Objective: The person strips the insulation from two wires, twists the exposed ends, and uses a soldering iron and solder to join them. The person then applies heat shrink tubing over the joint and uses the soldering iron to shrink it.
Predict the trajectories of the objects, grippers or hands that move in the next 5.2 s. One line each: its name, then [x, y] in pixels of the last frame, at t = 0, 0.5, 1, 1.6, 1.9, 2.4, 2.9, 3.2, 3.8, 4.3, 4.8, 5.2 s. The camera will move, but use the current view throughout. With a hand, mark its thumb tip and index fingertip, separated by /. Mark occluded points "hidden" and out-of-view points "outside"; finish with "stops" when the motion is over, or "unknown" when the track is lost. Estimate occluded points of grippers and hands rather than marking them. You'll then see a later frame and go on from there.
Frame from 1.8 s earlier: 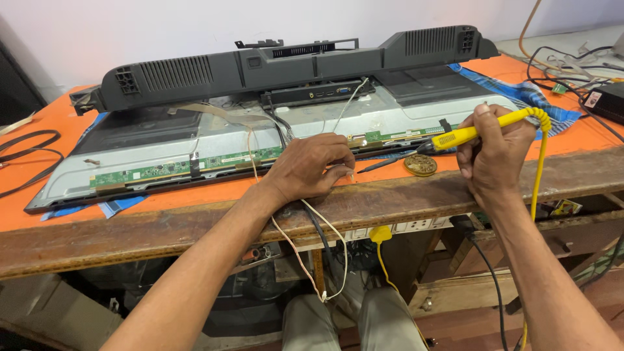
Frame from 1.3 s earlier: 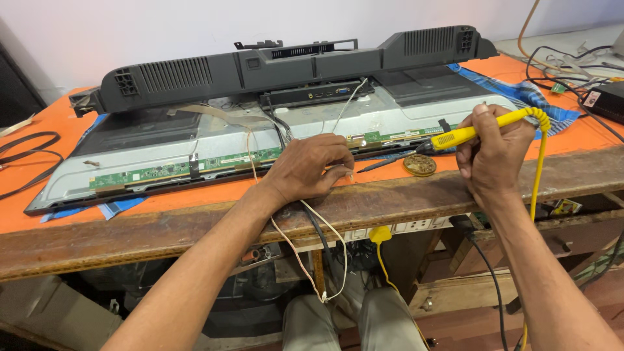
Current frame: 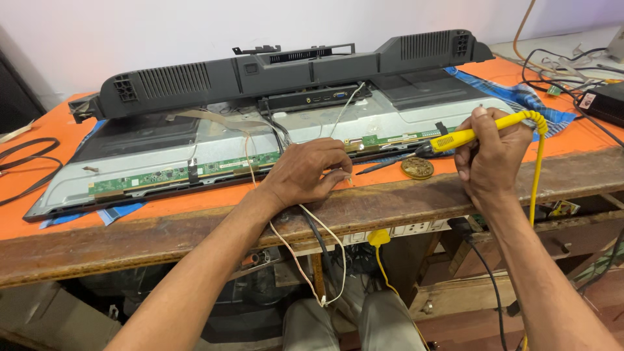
right hand: [478, 110]/[464, 133] [476, 109]/[462, 134] [475, 109]/[461, 135] [482, 106]/[469, 132] [481, 106]/[467, 132] [480, 107]/[467, 132] [479, 108]/[464, 133] [476, 109]/[464, 135] [469, 110]/[460, 136] [464, 111]/[456, 135] stops

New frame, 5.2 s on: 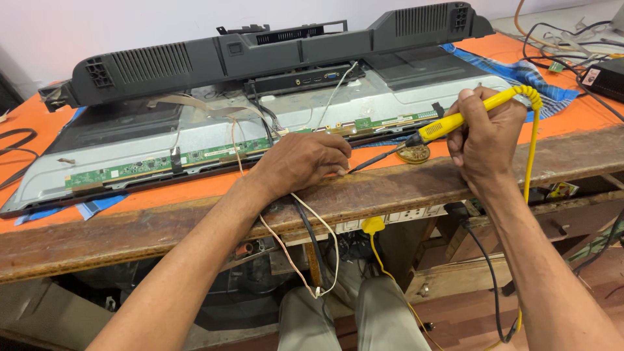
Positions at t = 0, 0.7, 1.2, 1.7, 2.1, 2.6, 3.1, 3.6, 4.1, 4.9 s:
yellow soldering iron: [441, 128] [444, 126] [559, 122] outside outside [421, 117] [411, 122] [421, 120] [430, 120] [471, 140]
green spool of solder: hidden hidden hidden outside outside [400, 169] [381, 175] [377, 176] [379, 171] [376, 166]
thin white and orange wires with connector: [304, 205] [303, 206] [307, 211] [308, 213] [308, 214] [309, 209] [314, 222] [314, 222] [314, 222] [327, 224]
left hand: [342, 173]/[343, 167] [342, 173]/[344, 166] [338, 174]/[338, 170] [341, 177]/[338, 172] [344, 176]/[339, 168] [346, 170]/[344, 159] [354, 167]/[359, 141] [366, 176]/[384, 158] [369, 182]/[389, 162] [335, 191]/[347, 168]
right hand: [465, 90]/[457, 117] [470, 88]/[459, 117] [620, 100]/[589, 123] outside outside [395, 175]/[409, 142] [408, 174]/[409, 148] [405, 182]/[412, 148] [411, 176]/[418, 142] [476, 158]/[472, 133]

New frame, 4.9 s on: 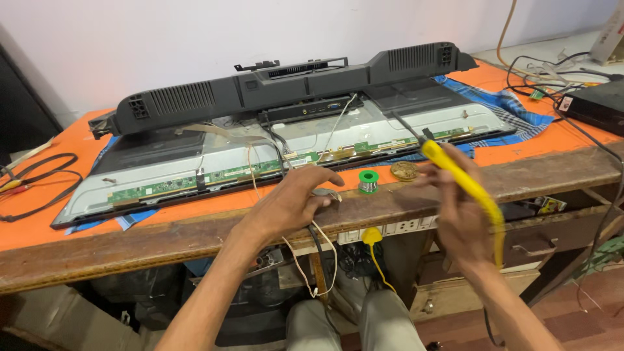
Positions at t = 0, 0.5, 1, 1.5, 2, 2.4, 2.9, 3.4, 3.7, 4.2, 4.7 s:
yellow soldering iron: [439, 156] [497, 193] [477, 185] [469, 184] [466, 183] [465, 181] [460, 193] [447, 197] [449, 196] [452, 189] [400, 159]
left hand: [326, 201]/[337, 181] [337, 191]/[339, 185] [334, 195]/[340, 188] [336, 194]/[339, 188] [334, 194]/[338, 187] [334, 195]/[339, 188] [334, 195]/[335, 192] [335, 200]/[339, 194] [335, 202]/[334, 198] [330, 202]/[332, 200] [327, 209]/[333, 200]
right hand: [443, 171]/[440, 151] [536, 173]/[509, 188] [499, 170]/[486, 179] [494, 168]/[474, 180] [491, 167]/[475, 177] [489, 164]/[472, 179] [495, 173]/[474, 186] [477, 181]/[458, 186] [479, 178]/[460, 189] [475, 184]/[466, 181] [378, 193]/[395, 173]

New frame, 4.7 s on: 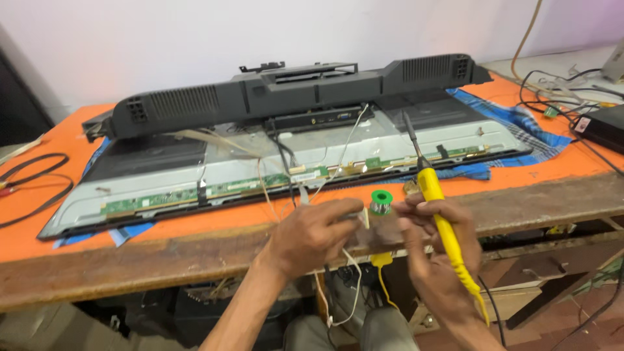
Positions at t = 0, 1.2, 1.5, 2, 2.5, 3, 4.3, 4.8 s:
yellow soldering iron: [431, 188] [410, 178] [412, 181] [417, 186] [410, 193] [415, 195] [509, 266] [482, 269]
thin white and orange wires with connector: [350, 257] [347, 251] [340, 246] [342, 246] [347, 250] stops
left hand: [347, 235]/[354, 226] [353, 223]/[357, 218] [350, 225]/[352, 222] [355, 224]/[354, 223] [346, 214]/[346, 200] [350, 231]/[352, 217] [348, 225]/[354, 216] [348, 223]/[353, 212]
right hand: [405, 223]/[426, 204] [365, 232]/[401, 200] [366, 227]/[404, 199] [365, 231]/[404, 207] [365, 234]/[399, 214] [371, 237]/[407, 216] [529, 266]/[521, 258] [513, 272]/[498, 253]

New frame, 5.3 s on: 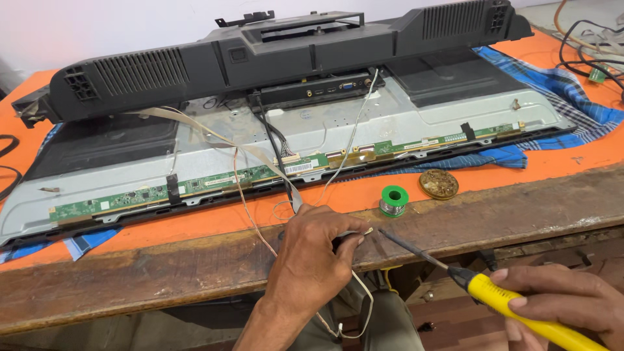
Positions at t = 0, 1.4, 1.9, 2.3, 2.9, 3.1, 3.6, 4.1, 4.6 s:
yellow soldering iron: [492, 292] [556, 242] [571, 213] [450, 160] [491, 171] [515, 181] [546, 190] [574, 189] [541, 162]
green spool of solder: [393, 201] [393, 201] [393, 201] [396, 206] [413, 222] [422, 231] [431, 231] [429, 218] [446, 183]
thin white and orange wires with connector: [360, 280] [360, 283] [362, 286] [364, 290] [387, 318] stops
left hand: [360, 242]/[362, 229] [357, 236]/[363, 225] [358, 238]/[362, 216] [360, 239]/[362, 201] [394, 259]/[406, 197] [406, 250]/[426, 199] [407, 254]/[448, 216] [425, 231]/[439, 208] [433, 189]/[443, 175]
right hand: [507, 310]/[516, 299] [599, 259]/[590, 244] [563, 204]/[527, 193] [405, 219]/[434, 184] [410, 236]/[473, 201] [415, 244]/[492, 216] [457, 229]/[533, 217] [471, 223]/[558, 216] [448, 210]/[515, 172]

